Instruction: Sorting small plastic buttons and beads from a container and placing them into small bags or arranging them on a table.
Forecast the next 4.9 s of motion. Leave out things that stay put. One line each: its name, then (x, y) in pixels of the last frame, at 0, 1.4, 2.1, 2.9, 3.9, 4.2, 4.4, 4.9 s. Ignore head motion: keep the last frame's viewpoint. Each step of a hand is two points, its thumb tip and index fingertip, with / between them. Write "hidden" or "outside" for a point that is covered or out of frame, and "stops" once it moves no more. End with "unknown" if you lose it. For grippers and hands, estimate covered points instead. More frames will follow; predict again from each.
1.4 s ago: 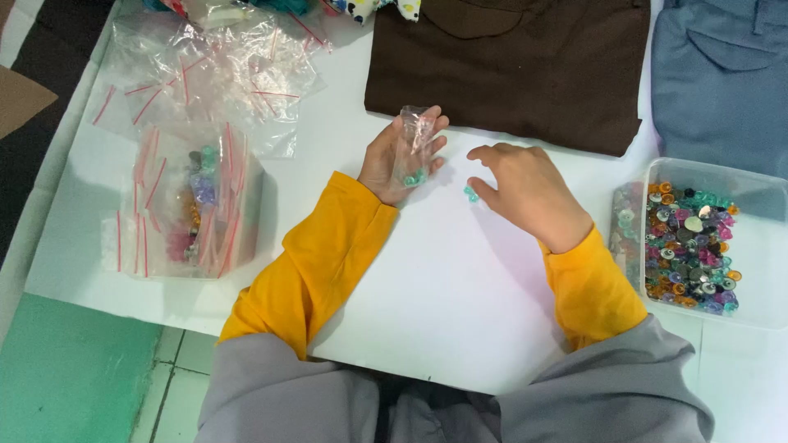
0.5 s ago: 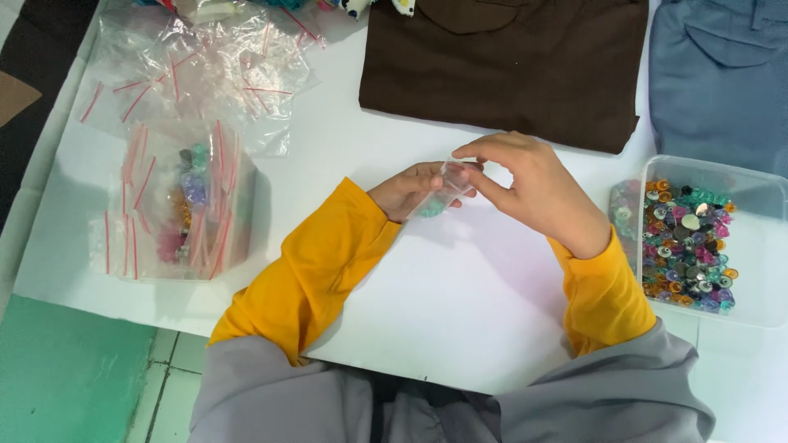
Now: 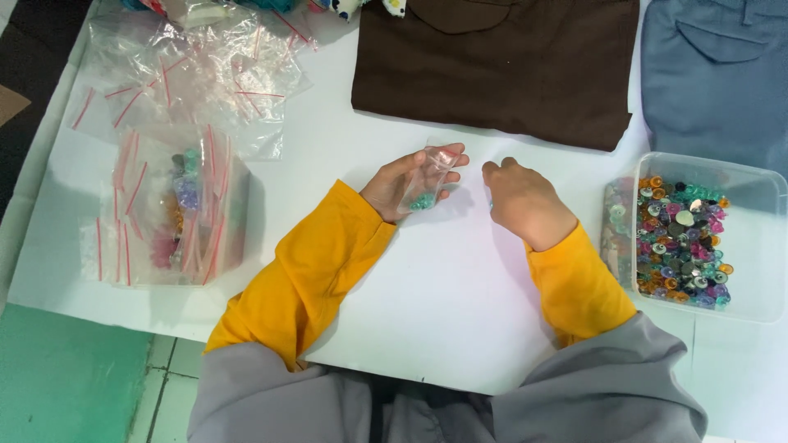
small zip bag of teal buttons: (427, 180) (432, 181) (438, 191) (455, 153) (457, 138) (458, 140) (458, 142) (465, 145)
left hand: (424, 150)/(456, 153) (422, 148)/(460, 147) (436, 166)/(467, 167) (452, 164)/(452, 158) (452, 160)/(456, 160) (454, 161)/(459, 163) (452, 160)/(458, 165) (455, 167)/(457, 166)
right hand: (504, 203)/(493, 187) (526, 190)/(523, 182) (461, 155)/(454, 144) (454, 168)/(459, 175) (471, 162)/(463, 162) (471, 166)/(466, 163) (471, 173)/(465, 163) (468, 177)/(459, 165)

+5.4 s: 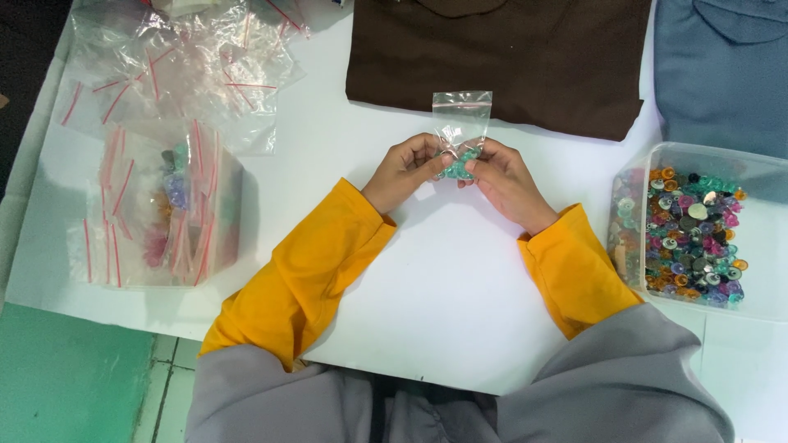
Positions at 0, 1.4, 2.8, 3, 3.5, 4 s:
small zip bag of teal buttons: (459, 137) (472, 138) (481, 140) (481, 138) (476, 145) (473, 131)
left hand: (450, 160)/(452, 150) (446, 170)/(451, 154) (454, 174)/(450, 149) (455, 173)/(453, 150) (447, 176)/(451, 152) (453, 168)/(450, 145)
right hand: (463, 165)/(459, 160) (458, 168)/(458, 162) (465, 165)/(465, 155) (466, 164)/(468, 156) (457, 166)/(460, 159) (487, 138)/(486, 139)

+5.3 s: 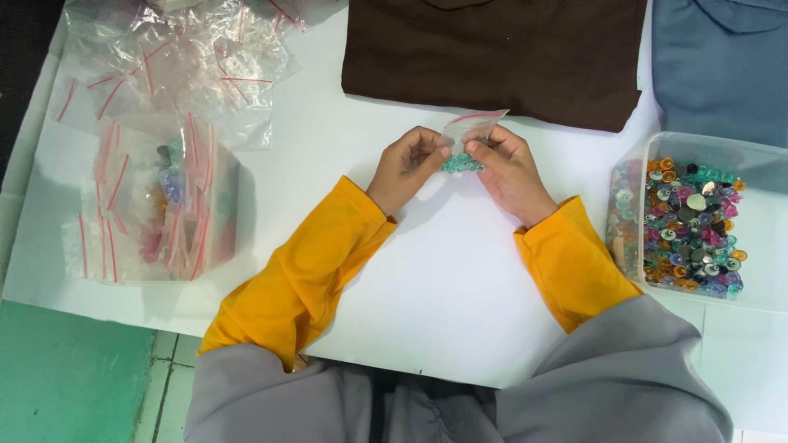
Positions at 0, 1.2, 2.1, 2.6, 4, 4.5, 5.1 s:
small zip bag of teal buttons: (468, 141) (466, 135) (460, 142) (446, 165) (448, 182) (451, 184) (447, 175)
left hand: (449, 151)/(447, 146) (445, 149)/(444, 151) (445, 155)/(438, 140) (436, 144)/(440, 148) (449, 155)/(448, 155) (447, 154)/(444, 157) (441, 144)/(432, 153)
right hand: (465, 144)/(463, 138) (464, 147)/(464, 135) (474, 142)/(472, 133) (470, 142)/(468, 141) (452, 161)/(459, 161) (454, 160)/(457, 157) (464, 149)/(475, 151)

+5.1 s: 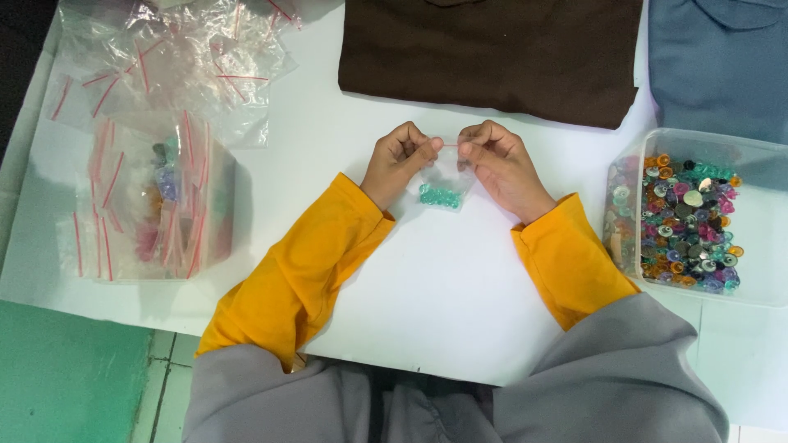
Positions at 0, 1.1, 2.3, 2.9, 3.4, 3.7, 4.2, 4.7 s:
small zip bag of teal buttons: (445, 174) (441, 179) (412, 179) (168, 224) (122, 246) (123, 244) (149, 252) (175, 246)
left hand: (438, 143)/(429, 151) (446, 154)/(439, 155) (406, 184)/(399, 175) (150, 243)/(115, 234) (122, 272)/(102, 259) (115, 277)/(99, 258) (104, 252)/(74, 243) (128, 244)/(113, 233)
right hand: (461, 147)/(472, 150) (453, 154)/(461, 157) (414, 202)/(414, 185) (126, 240)/(110, 216) (94, 256)/(76, 260) (101, 236)/(112, 240) (87, 254)/(148, 247) (164, 264)/(174, 248)

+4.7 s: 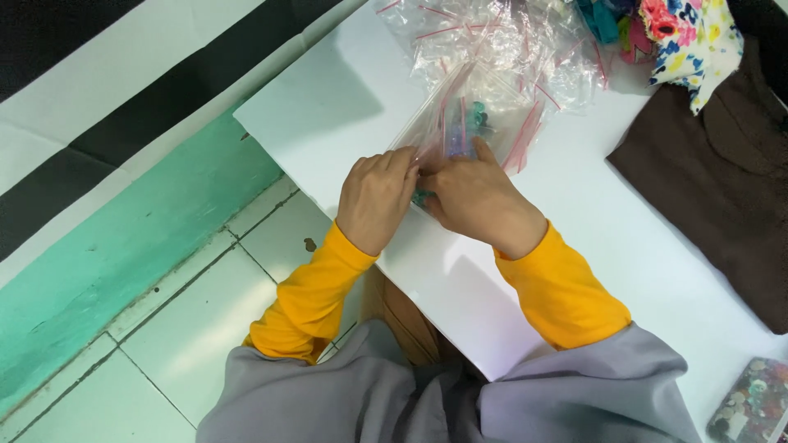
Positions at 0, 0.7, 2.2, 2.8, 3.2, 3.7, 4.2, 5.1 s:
left hand: (411, 170)/(411, 155) (420, 174)/(415, 158) (534, 254)/(532, 240) (671, 342)/(676, 329) (729, 375)/(757, 373) outside (765, 410)/outside outside
right hand: (425, 205)/(430, 196) (424, 201)/(424, 189) (548, 240)/(548, 223) (703, 350)/(716, 335) (775, 436)/outside outside outside outside

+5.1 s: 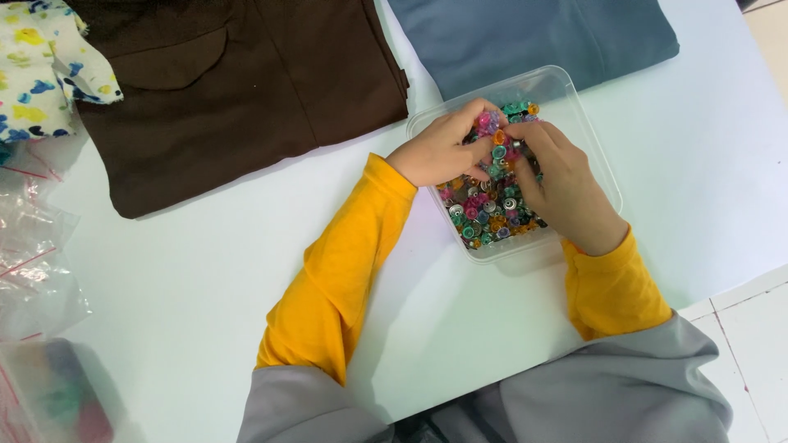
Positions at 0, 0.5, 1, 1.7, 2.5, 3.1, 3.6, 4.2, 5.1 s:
left hand: (486, 142)/(504, 125) (491, 135)/(505, 129) (496, 128)/(495, 136) (495, 153)/(506, 127) (504, 148)/(511, 117) (485, 176)/(485, 155) (481, 175)/(490, 161) (500, 175)/(490, 176) (452, 173)/(448, 157)
right hand: (518, 153)/(506, 130) (512, 146)/(507, 134) (517, 151)/(516, 138) (524, 143)/(515, 125) (507, 157)/(523, 112) (509, 179)/(502, 159) (518, 179)/(510, 163) (521, 170)/(512, 152) (501, 151)/(520, 148)

